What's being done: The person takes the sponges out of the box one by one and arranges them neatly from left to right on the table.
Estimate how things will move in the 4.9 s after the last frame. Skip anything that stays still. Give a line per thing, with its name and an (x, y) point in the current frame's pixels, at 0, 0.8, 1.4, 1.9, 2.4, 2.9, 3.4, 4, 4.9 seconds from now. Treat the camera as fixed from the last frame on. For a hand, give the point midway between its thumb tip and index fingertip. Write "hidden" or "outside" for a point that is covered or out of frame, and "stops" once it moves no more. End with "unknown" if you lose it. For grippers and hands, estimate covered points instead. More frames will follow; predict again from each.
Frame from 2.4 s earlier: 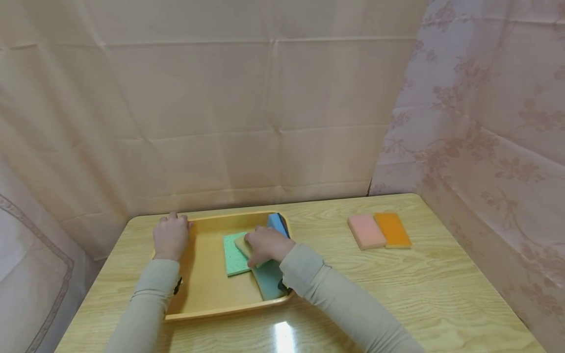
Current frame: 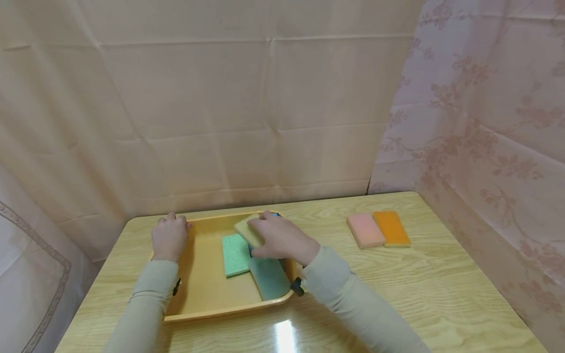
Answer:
pale yellow sponge: (252, 230) (274, 224) (294, 216) (311, 214) (323, 217) (328, 221) (330, 227) (333, 231) (334, 232)
right hand: (253, 236) (272, 228) (294, 222) (309, 219) (320, 218) (325, 223) (326, 228) stops

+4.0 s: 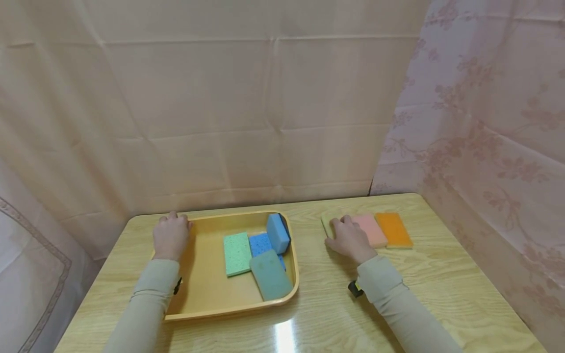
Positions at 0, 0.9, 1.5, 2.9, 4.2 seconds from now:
right hand: (330, 231) (329, 233) (329, 234) (314, 221) (264, 256)

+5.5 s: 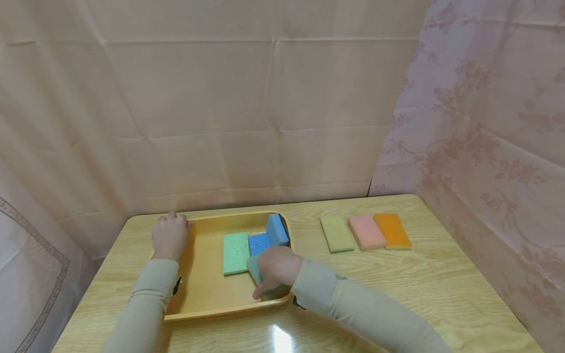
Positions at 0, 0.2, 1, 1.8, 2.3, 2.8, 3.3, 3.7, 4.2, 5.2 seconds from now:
teal sponge: (266, 277) (265, 277) (264, 275) (261, 272) (258, 267) (258, 258) (263, 248) (269, 239) (277, 230) (299, 222)
right hand: (264, 290) (267, 289) (268, 289) (264, 277) (261, 271) (261, 259) (265, 246) (270, 237) (279, 226) (299, 215)

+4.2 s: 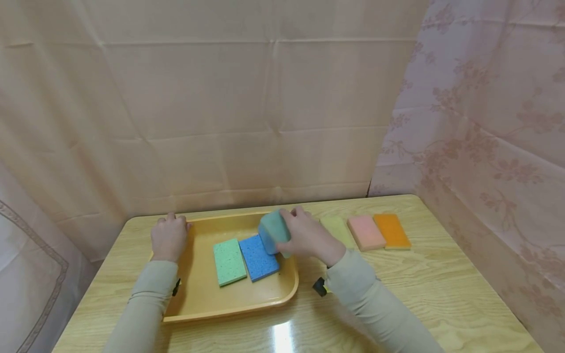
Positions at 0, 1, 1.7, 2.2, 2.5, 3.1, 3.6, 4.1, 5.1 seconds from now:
teal sponge: (276, 231) (299, 223) (302, 224) (303, 228) (304, 231) (303, 235) stops
right hand: (278, 227) (299, 215) (302, 218) (302, 221) (302, 224) (302, 228) (302, 229) stops

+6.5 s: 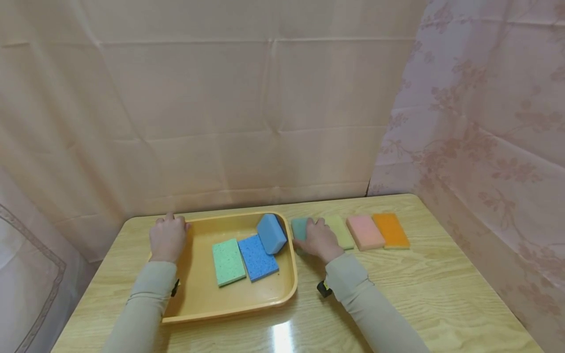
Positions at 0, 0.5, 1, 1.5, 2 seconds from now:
right hand: (302, 229) (303, 228) (301, 219) (292, 211) (272, 210)

